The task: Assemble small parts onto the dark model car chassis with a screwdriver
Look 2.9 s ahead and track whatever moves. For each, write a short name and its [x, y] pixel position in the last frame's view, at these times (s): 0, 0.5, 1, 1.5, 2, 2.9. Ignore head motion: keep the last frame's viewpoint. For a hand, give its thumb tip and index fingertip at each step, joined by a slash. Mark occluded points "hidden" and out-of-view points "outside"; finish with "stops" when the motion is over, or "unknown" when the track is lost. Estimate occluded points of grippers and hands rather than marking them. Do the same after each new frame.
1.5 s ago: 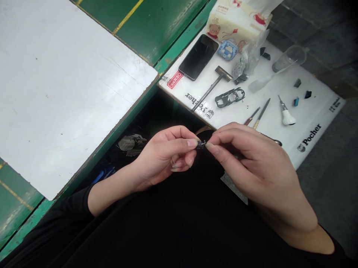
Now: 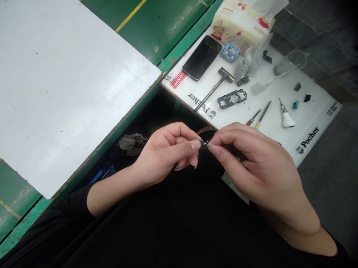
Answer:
small black plastic car part: [204, 144] [201, 144] [200, 143] [180, 131] [196, 130] [227, 130]
left hand: [210, 142]/[199, 144] [207, 144]/[196, 143] [204, 144]/[194, 142] [186, 128]/[176, 134] [202, 127]/[188, 133] [233, 129]/[217, 130]
right hand: [214, 145]/[211, 152] [210, 144]/[208, 151] [208, 143]/[206, 149] [266, 118]/[257, 125] [317, 135]/[305, 138] [225, 132]/[220, 125]

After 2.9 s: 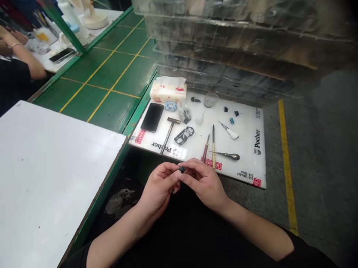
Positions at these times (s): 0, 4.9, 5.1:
small black plastic car part: [182, 170] [192, 143] [192, 143]
right hand: [178, 174]/[177, 167] outside outside/[350, 25]

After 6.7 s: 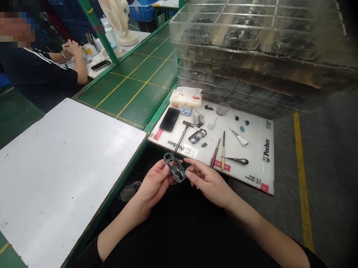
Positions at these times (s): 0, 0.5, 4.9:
dark model car chassis: [175, 167] [169, 169] outside
left hand: [170, 164]/[174, 164] [164, 164]/[170, 163] outside/[69, 262]
right hand: [185, 171]/[182, 160] [208, 158]/[210, 161] unknown

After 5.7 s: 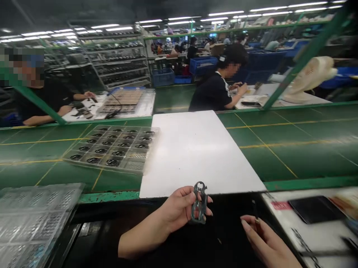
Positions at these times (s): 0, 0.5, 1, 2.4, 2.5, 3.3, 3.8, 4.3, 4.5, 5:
dark model car chassis: [199, 203] [254, 226] [261, 224] outside outside outside outside outside outside outside
red-handled flat screwdriver tool: [257, 219] hidden hidden outside outside outside outside outside outside outside
left hand: [195, 194]/[200, 198] [250, 218]/[248, 218] [260, 211]/[259, 221] [327, 264]/[310, 257] [327, 267]/[306, 258] outside outside outside/[316, 257] outside outside

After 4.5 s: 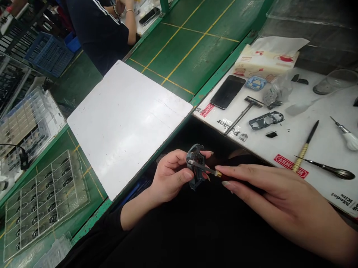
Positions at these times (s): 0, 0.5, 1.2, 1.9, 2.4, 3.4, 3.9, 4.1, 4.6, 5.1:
dark model car chassis: [196, 167] [197, 170] [199, 175] [202, 180] [201, 177] [202, 179] [202, 174] [201, 172] [193, 161] [197, 165]
red-handled flat screwdriver tool: [217, 173] [219, 177] [222, 178] [227, 183] [224, 185] [226, 185] [225, 184] [223, 183] [220, 172] [220, 173]
left hand: [192, 171]/[194, 165] [193, 175]/[194, 171] [192, 175]/[200, 162] [197, 184]/[210, 164] [200, 187]/[209, 159] [201, 189]/[210, 158] [202, 188]/[207, 156] [202, 184]/[205, 152] [197, 178]/[190, 141] [202, 181]/[191, 148]
right hand: [229, 182]/[211, 172] [230, 185]/[213, 174] [234, 184]/[212, 173] [244, 191]/[221, 179] [240, 194]/[220, 182] [240, 194]/[218, 178] [237, 191]/[218, 182] [233, 190]/[216, 179] [236, 184]/[221, 171] [238, 190]/[223, 172]

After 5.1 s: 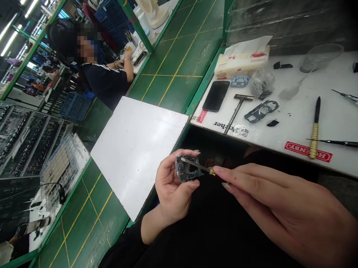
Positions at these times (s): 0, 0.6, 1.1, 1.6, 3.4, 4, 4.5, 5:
dark model car chassis: [189, 168] [188, 170] [188, 172] [186, 174] [179, 208] [171, 241] [179, 217] [181, 203]
red-handled flat screwdriver tool: [211, 171] [212, 176] [210, 176] [209, 179] hidden [206, 238] [212, 212] [211, 199]
left hand: [197, 181]/[181, 155] [201, 181]/[180, 159] [198, 183]/[180, 161] [198, 185]/[178, 164] [201, 231]/[164, 197] [195, 258]/[154, 234] [199, 228]/[166, 204] [202, 210]/[171, 193]
right hand: [234, 185]/[209, 169] [236, 192]/[210, 175] [233, 207]/[215, 181] [237, 198]/[214, 186] unknown

